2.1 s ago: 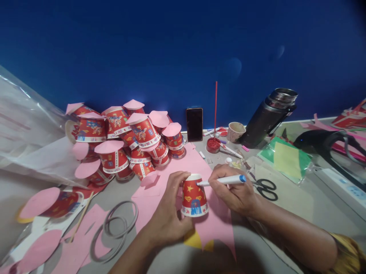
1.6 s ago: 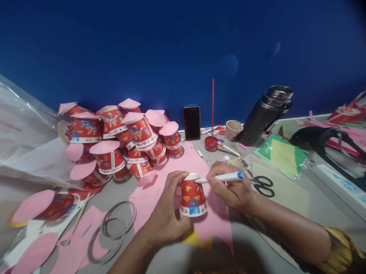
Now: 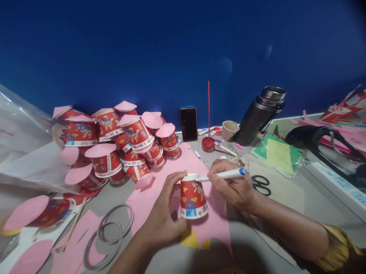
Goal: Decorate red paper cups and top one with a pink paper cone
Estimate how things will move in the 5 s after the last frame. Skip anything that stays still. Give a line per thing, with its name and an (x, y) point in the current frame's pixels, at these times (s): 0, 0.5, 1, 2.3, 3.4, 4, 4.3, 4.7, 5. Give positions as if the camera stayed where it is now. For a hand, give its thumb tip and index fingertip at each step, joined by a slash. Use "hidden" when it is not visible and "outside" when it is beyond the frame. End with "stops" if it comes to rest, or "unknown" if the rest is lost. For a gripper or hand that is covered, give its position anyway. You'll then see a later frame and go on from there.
white marker with blue end: (223, 175) (227, 174) (226, 174) (224, 180) (225, 178) (227, 176) (224, 181) (221, 185) (225, 183)
right hand: (212, 175)/(210, 181) (215, 172)/(213, 180) (214, 174)/(212, 180) (212, 178)/(212, 188) (213, 177)/(212, 186) (216, 175)/(214, 182) (212, 180)/(210, 188) (210, 183)/(209, 193) (214, 180)/(213, 190)

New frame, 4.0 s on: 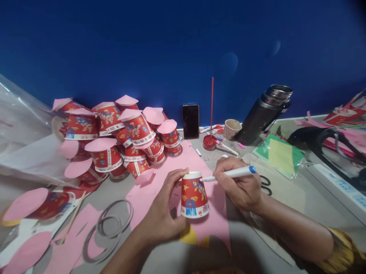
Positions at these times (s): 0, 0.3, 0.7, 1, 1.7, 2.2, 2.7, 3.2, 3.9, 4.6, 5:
red patterned paper cup: (194, 196) (194, 196) (195, 197) (195, 198) (195, 199) (195, 197) (194, 197) (192, 186) (200, 180) (201, 218) (183, 196)
white marker with blue end: (230, 174) (226, 180) (223, 184) (228, 181) (227, 181) (225, 181) (226, 177) (225, 172) (231, 165) (215, 174) (230, 202)
left hand: (183, 213)/(188, 173) (182, 215)/(190, 175) (182, 215)/(191, 175) (182, 217)/(191, 175) (182, 217)/(192, 176) (183, 214)/(191, 175) (183, 213)/(190, 174) (187, 204)/(181, 172) (184, 193)/(177, 174) (191, 233)/(205, 188) (178, 211)/(179, 176)
right hand: (218, 173)/(216, 180) (214, 178)/(211, 186) (212, 181)/(210, 191) (216, 178)/(215, 188) (215, 177)/(214, 185) (213, 179)/(214, 189) (214, 175)/(214, 183) (214, 172)/(207, 170) (216, 167)/(219, 162) (207, 179)/(206, 173) (215, 201)/(215, 201)

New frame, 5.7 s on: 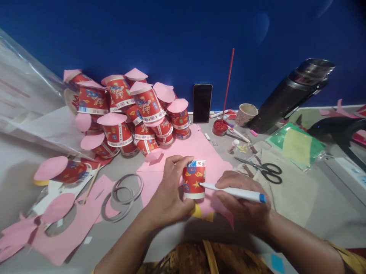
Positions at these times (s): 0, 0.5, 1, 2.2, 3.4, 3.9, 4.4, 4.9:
white marker with blue end: (233, 192) (234, 194) (234, 198) (240, 196) (241, 202) (236, 206) (244, 204) (238, 205)
right hand: (218, 189)/(215, 192) (217, 192)/(216, 195) (217, 195)/(215, 199) (224, 194)/(221, 199) (223, 199)/(223, 208) (218, 206)/(218, 210) (225, 198)/(226, 208) (220, 202)/(219, 207)

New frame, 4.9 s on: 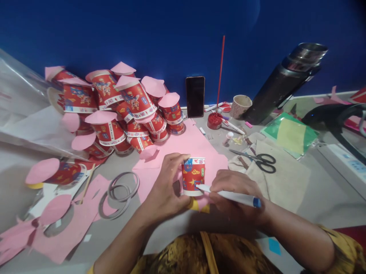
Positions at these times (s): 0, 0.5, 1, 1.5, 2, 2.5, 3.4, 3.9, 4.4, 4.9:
red patterned paper cup: (193, 177) (194, 178) (194, 177) (193, 178) (192, 177) (187, 169) (183, 163) (185, 166) stops
white marker with blue end: (229, 196) (235, 190) (235, 187) (232, 187) (241, 177) (232, 180) (223, 170) (223, 171) (225, 170) (224, 173)
left hand: (186, 192)/(192, 158) (192, 192)/(193, 160) (188, 192)/(191, 158) (191, 190)/(190, 158) (185, 190)/(191, 156) (186, 182)/(187, 152) (187, 176)/(182, 139) (189, 177)/(184, 142) stops
right hand: (212, 194)/(211, 199) (217, 188)/(218, 197) (217, 185)/(216, 191) (215, 187)/(215, 195) (222, 176)/(221, 177) (215, 176)/(214, 179) (208, 170)/(207, 171) (208, 170)/(206, 172) (209, 169)/(208, 172) (208, 172)/(207, 175)

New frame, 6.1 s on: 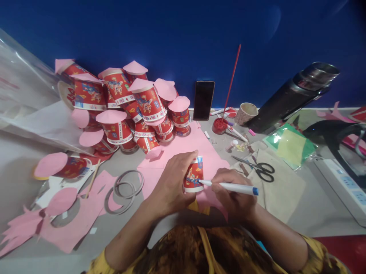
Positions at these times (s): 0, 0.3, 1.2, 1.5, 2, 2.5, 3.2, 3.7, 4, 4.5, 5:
red patterned paper cup: (193, 174) (193, 175) (193, 174) (189, 170) (190, 170) (196, 177) (201, 169) (203, 161) (201, 168) (183, 159) (185, 152)
white marker with blue end: (230, 186) (228, 187) (232, 186) (241, 173) (240, 170) (231, 166) (235, 164) (227, 183) (219, 193) (218, 158) (206, 148)
left hand: (195, 185)/(199, 153) (195, 185)/(198, 154) (193, 186)/(195, 151) (183, 184)/(188, 151) (185, 185)/(178, 147) (186, 190)/(186, 153) (192, 178)/(184, 155) (192, 168)/(193, 160) (202, 178)/(193, 162) (182, 171)/(173, 142) (178, 167)/(172, 134)
right hand: (213, 183)/(211, 188) (212, 183)/(211, 190) (216, 183)/(215, 186) (227, 171)/(225, 168) (227, 165)/(221, 165) (222, 164)/(219, 159) (220, 163)/(221, 161) (214, 176)/(212, 177) (205, 200)/(203, 190) (218, 165)/(210, 151) (209, 157)/(199, 150)

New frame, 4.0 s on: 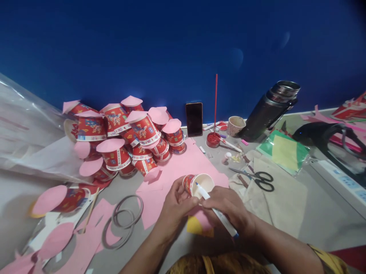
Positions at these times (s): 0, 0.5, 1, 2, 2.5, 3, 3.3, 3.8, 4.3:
red patterned paper cup: (198, 186) (181, 178) (182, 170) (186, 174) (190, 174) (193, 177) (177, 165) (181, 199) (183, 187)
white marker with blue end: (217, 211) (215, 173) (203, 164) (206, 168) (204, 169) (201, 160) (202, 159) (203, 167) (204, 180)
left hand: (200, 197)/(191, 180) (181, 191)/(170, 163) (176, 187)/(168, 154) (183, 184)/(172, 161) (182, 179)/(178, 161) (182, 182)/(188, 168) (173, 176)/(169, 159) (169, 208)/(171, 184) (177, 197)/(172, 171)
right hand: (205, 221)/(201, 210) (217, 180)/(207, 167) (207, 172)/(197, 167) (211, 173)/(200, 171) (208, 175)/(198, 172) (209, 172)/(198, 165) (208, 172)/(202, 169) (208, 173)/(207, 169) (213, 177)/(207, 175)

